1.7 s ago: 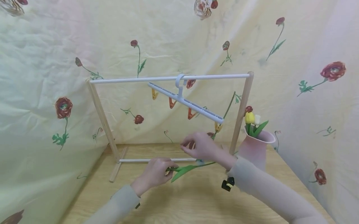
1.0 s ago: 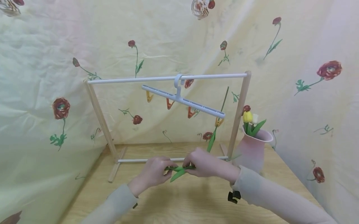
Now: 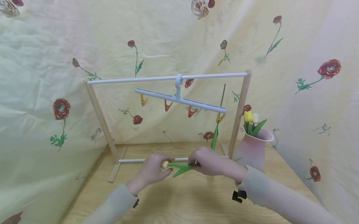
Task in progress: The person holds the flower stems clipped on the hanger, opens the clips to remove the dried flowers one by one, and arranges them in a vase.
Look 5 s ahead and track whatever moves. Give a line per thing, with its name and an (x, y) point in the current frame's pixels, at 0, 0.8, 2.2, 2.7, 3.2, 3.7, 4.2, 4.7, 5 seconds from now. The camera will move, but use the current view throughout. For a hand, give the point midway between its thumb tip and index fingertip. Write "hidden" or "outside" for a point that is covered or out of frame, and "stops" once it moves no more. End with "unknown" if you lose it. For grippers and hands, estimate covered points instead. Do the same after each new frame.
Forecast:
cream tulip: (192, 166) (210, 134) (262, 99) (262, 111) (257, 119) (256, 128) (254, 131) stops
pale blue tulip: (217, 128) (217, 128) (217, 128) (217, 128) (205, 127) (206, 124) (209, 124) stops
left hand: (179, 165) (180, 163) (208, 147) (217, 140) (221, 137) (221, 135) (224, 134) stops
right hand: (197, 169) (216, 136) (268, 99) (268, 111) (264, 120) (262, 126) (269, 124) (239, 130) (228, 130)

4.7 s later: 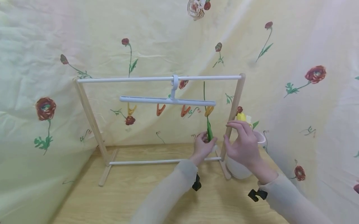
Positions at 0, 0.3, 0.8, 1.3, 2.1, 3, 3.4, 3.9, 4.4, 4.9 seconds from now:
pale blue tulip: (209, 123) (209, 124) (211, 127) (212, 130) (210, 132) (192, 163) (187, 169) (185, 166) (189, 160) (189, 163)
pale blue clip hanger: (172, 101) (172, 101) (173, 101) (175, 101) (174, 101) (173, 100) (174, 99) (179, 100) stops
left hand: (218, 134) (217, 136) (216, 142) (217, 144) (214, 146) (189, 168) (182, 170) (178, 167) (180, 162) (181, 163)
right hand: (233, 130) (223, 130) (224, 120) (221, 117) (221, 119) (218, 123) (218, 124) (203, 146) (195, 158) (196, 165)

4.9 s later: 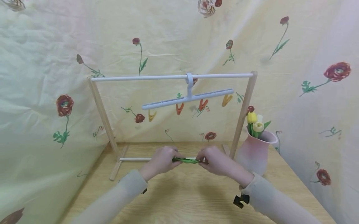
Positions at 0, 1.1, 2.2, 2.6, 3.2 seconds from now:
pale blue tulip: (197, 162) (225, 135) (285, 95) (280, 99) (275, 107)
left hand: (190, 161) (206, 150) (242, 147) (248, 145) (254, 147)
right hand: (204, 164) (234, 138) (289, 95) (284, 100) (280, 107)

